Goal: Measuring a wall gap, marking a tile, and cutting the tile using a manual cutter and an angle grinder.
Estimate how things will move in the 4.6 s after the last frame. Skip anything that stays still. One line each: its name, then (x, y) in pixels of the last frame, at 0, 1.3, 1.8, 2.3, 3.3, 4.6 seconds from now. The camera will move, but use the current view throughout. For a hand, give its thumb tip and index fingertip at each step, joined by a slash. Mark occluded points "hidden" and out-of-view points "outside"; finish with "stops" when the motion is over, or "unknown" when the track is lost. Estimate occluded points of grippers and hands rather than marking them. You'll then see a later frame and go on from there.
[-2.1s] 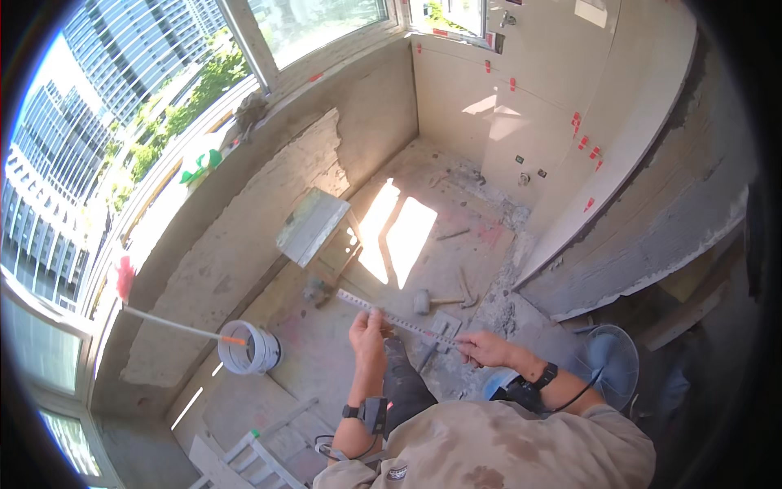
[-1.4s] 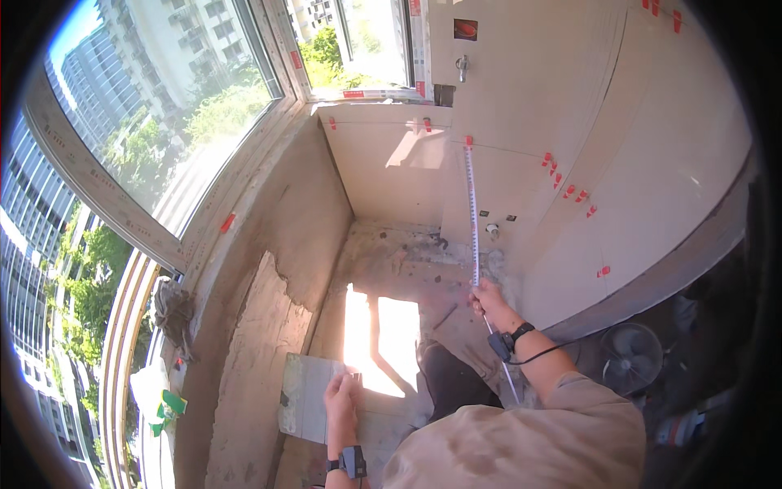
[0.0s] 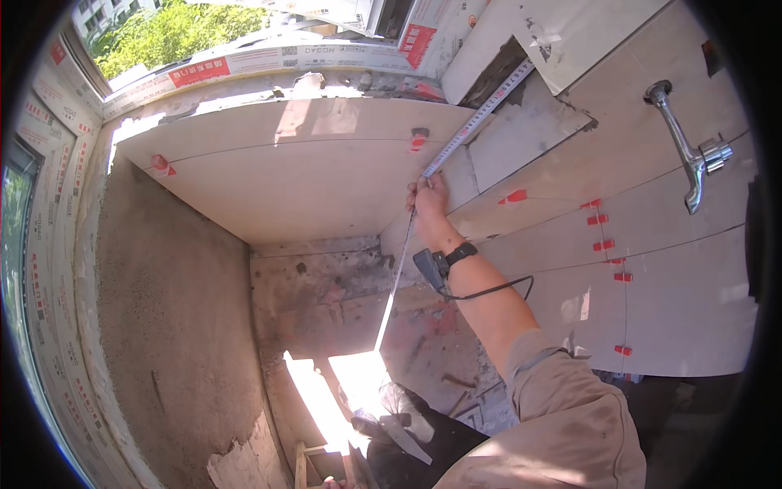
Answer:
white measuring tape strip: (418, 196) (430, 182) (429, 186) (426, 182) (423, 237) outside
left hand: (333, 480)/(336, 481) (347, 467)/(344, 461) (333, 461)/(341, 461) (318, 448)/(325, 448) (322, 453)/(325, 454) (555, 451)/(551, 450)
right hand: (420, 176)/(418, 173) (429, 173)/(429, 172) (430, 174)/(429, 175) (426, 177)/(426, 172) (431, 251)/(427, 244) outside

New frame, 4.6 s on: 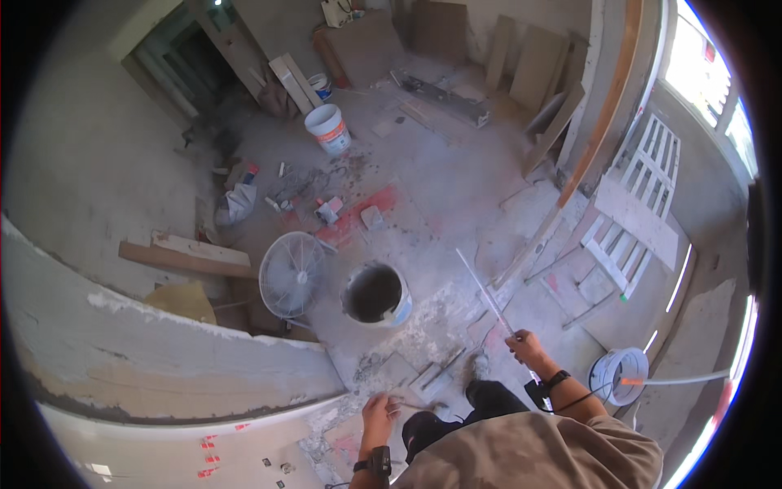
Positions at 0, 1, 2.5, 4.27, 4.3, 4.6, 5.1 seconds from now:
white measuring tape strip: (491, 303) (429, 83) (365, 120) (396, 151) (397, 151) (396, 157) (373, 152)
left hand: (385, 395)/(386, 394) (390, 141)/(392, 144) (369, 121)/(370, 124) (403, 157)/(406, 158) (404, 157)/(406, 158) (399, 159)/(402, 161) (374, 156)/(375, 158)
right hand: (507, 340)/(509, 343) (454, 105)/(459, 107) (408, 90)/(411, 92) (385, 134)/(384, 136) (385, 134)/(384, 136) (385, 139)/(384, 141) (407, 117)/(408, 118)

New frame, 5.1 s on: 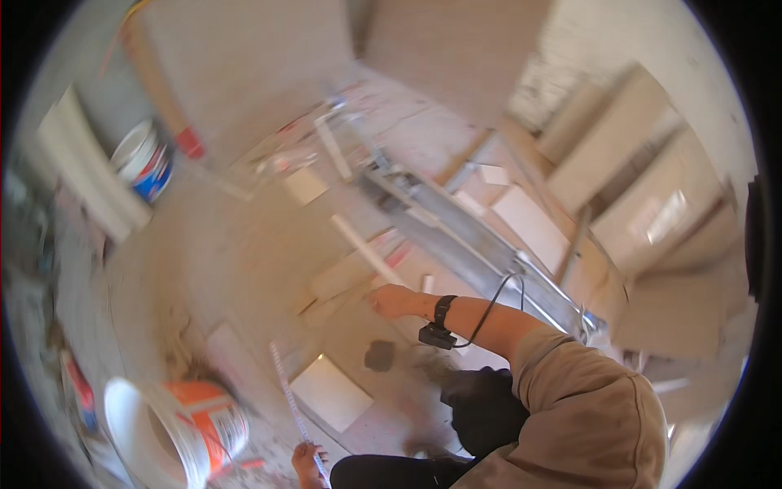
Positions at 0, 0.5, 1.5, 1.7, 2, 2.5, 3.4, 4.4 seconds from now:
white measuring tape strip: (299, 422) (312, 349) (255, 395) (252, 409) hidden hidden (307, 458) (341, 455)
large beige rectangular tile: (532, 226) (532, 226) (532, 226) (521, 227) (521, 230) (524, 230) (505, 264) (353, 407)
left hand: (311, 445)/(313, 444) (321, 387)/(322, 392) (293, 452)/(295, 459) (300, 466)/(302, 474) (305, 466)/(305, 474) (310, 465)/(307, 471) (329, 468)/(330, 467) (353, 457)/(361, 454)
right hand: (375, 311)/(374, 304) (548, 431)/(548, 432) (536, 250)/(554, 225) (532, 248)/(545, 232) (535, 247)/(546, 237) (540, 234)/(547, 233) (550, 235)/(550, 231) (379, 376)/(379, 379)

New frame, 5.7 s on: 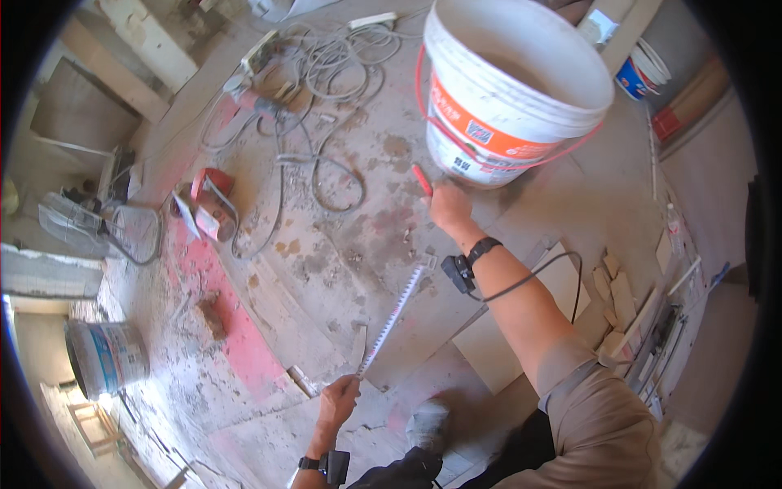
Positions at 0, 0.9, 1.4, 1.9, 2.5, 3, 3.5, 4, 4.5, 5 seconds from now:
white measuring tape strip: (379, 342) (433, 351) (430, 346) (427, 342) (434, 334) (442, 339) (458, 354) (455, 347) (452, 344) (467, 367)
red marking pencil: (423, 181) (543, 288) (570, 293) (564, 286) (557, 275) (564, 279) (572, 298) (572, 291) (566, 284) (579, 311)
left hand: (356, 379)/(356, 378) (427, 350)/(425, 345) (433, 341)/(433, 336) (433, 337)/(431, 335) (428, 336)/(426, 335) (424, 336)/(422, 334) (434, 357)/(433, 356) (431, 347)/(430, 346) (430, 346)/(430, 345) (445, 368)/(445, 368)
right hand: (429, 198)/(434, 195) (525, 311)/(522, 296) (545, 284)/(546, 282) (556, 274)/(550, 275) (543, 264)/(537, 266) (542, 271)/(539, 272) (547, 291)/(545, 291) (546, 286)/(544, 284) (542, 276)/(540, 275) (555, 306)/(553, 305)

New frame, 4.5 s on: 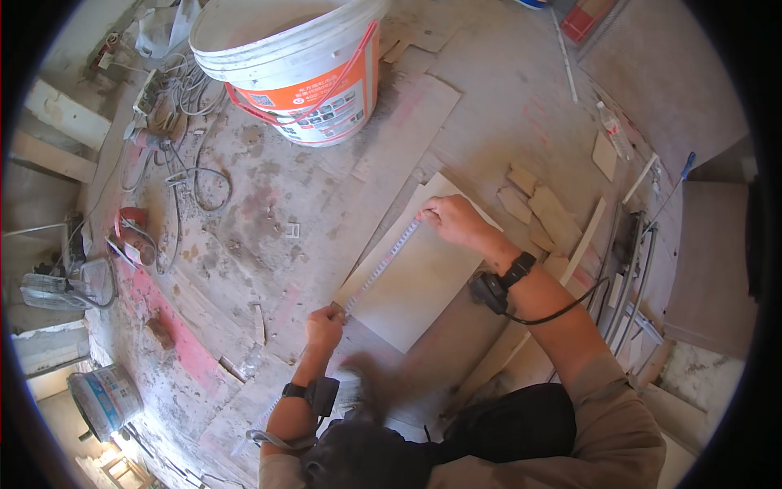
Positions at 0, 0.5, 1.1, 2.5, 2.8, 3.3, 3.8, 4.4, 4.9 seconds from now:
white measuring tape strip: (349, 307) (378, 328) (343, 280) hidden (244, 335) (241, 344) stops
large beige rectangular tile: (418, 264) (418, 264) (421, 262) (357, 303) stops
red marking pencil: (428, 215) (457, 241) (503, 241) (412, 305) (382, 297) (393, 317) (371, 305) (342, 290) (345, 297)
left hand: (341, 313)/(343, 312) (365, 333)/(367, 333) (331, 291)/(331, 289) (337, 366)/(339, 364) (266, 324)/(267, 323) (268, 330)/(270, 326) (308, 314)/(311, 309) stops
right hand: (424, 214)/(424, 214) (456, 244)/(454, 243) (500, 233)/(501, 243) (399, 280)/(404, 295) (377, 289)/(378, 283) (348, 315)/(341, 309) (341, 312)/(336, 302) (334, 295)/(339, 292) (338, 299)/(343, 295)

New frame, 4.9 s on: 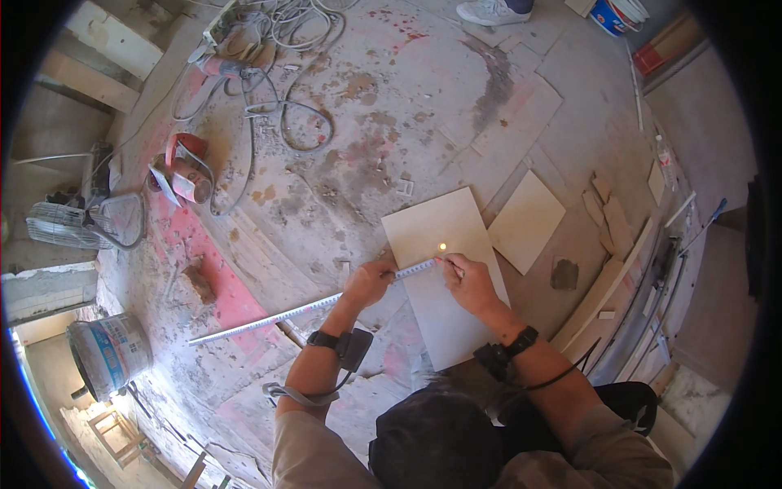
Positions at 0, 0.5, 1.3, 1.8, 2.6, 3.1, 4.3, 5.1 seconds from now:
white measuring tape strip: (320, 304) (319, 316) (327, 336) (345, 388) (339, 298) (433, 186) stops
large beige rectangular tile: (447, 276) (447, 276) (447, 276) (447, 276) (447, 276) (437, 278) (608, 300) (549, 250)
red marking pencil: (447, 264) (452, 276) (459, 297) (471, 353) (537, 292) (532, 299) hidden hidden
left hand: (391, 275)/(395, 271) (396, 286)/(395, 282) (404, 309)/(401, 304) (420, 361)/(421, 357) (329, 314)/(323, 304) (387, 301)/(404, 303) (603, 292)/(582, 302) (554, 233)/(535, 235)
right hand: (442, 265)/(445, 263) (445, 277)/(447, 275) (452, 297)/(459, 300) (466, 354)/(471, 357) (531, 292)/(538, 300) (478, 312)/(480, 319) (613, 347)/(596, 351) (634, 288)/(640, 288)

